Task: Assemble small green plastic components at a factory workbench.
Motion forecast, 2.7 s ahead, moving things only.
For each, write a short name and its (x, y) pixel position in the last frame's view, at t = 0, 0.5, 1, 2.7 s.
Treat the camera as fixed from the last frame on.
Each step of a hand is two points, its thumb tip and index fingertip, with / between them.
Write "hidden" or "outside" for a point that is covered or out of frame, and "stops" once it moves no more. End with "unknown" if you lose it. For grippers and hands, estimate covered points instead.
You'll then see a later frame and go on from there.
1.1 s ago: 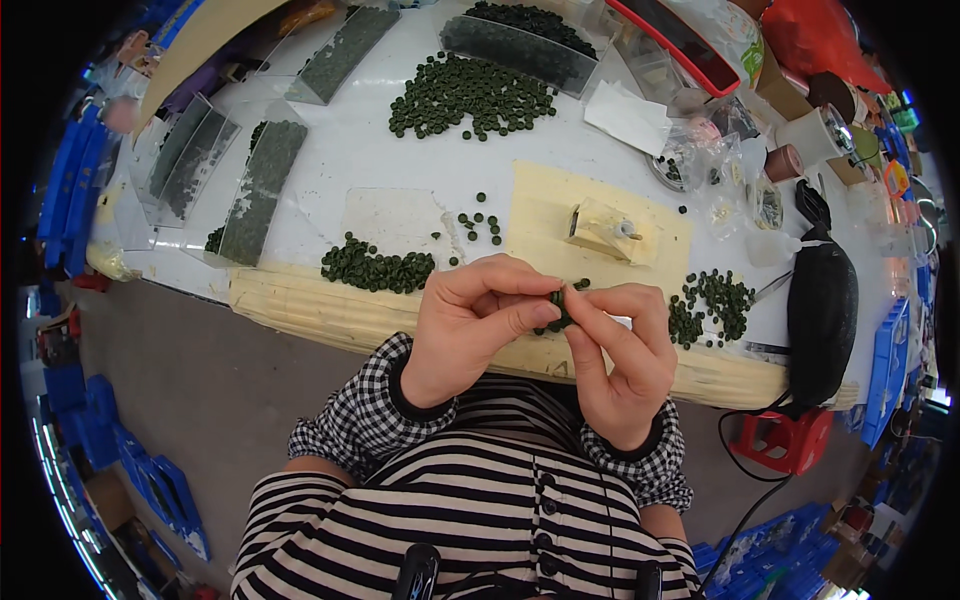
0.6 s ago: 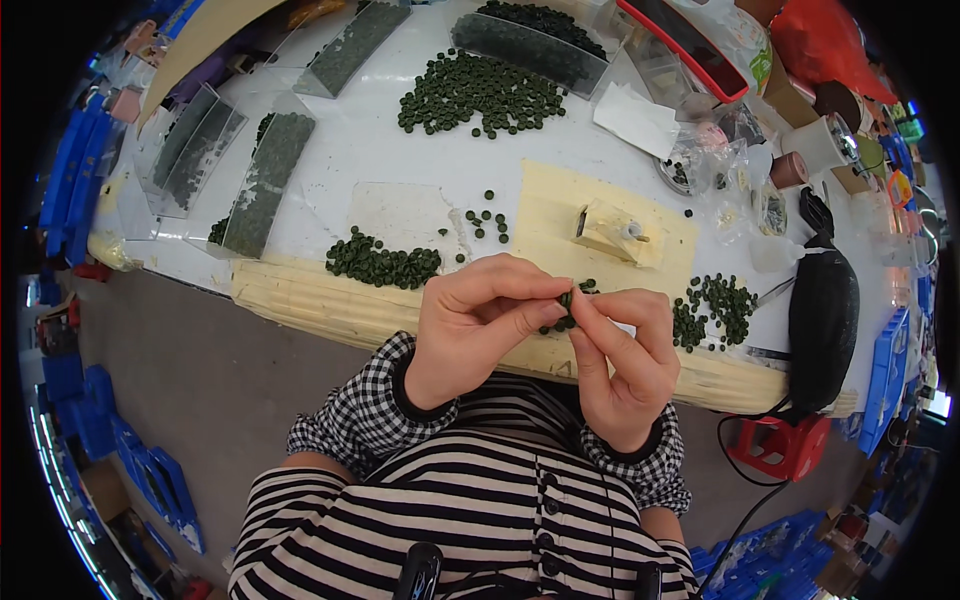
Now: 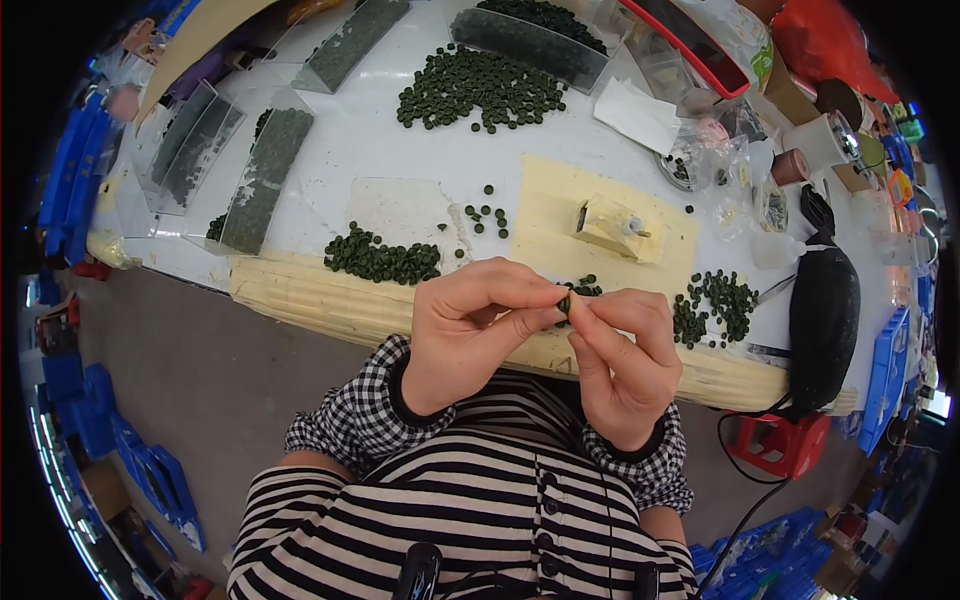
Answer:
left hand: (546, 319)/(561, 294) (544, 317)/(563, 298) (545, 320)/(562, 294) (530, 290)/(571, 290)
right hand: (566, 329)/(568, 300) (568, 332)/(569, 305) (570, 333)/(573, 301) (594, 332)/(602, 300)

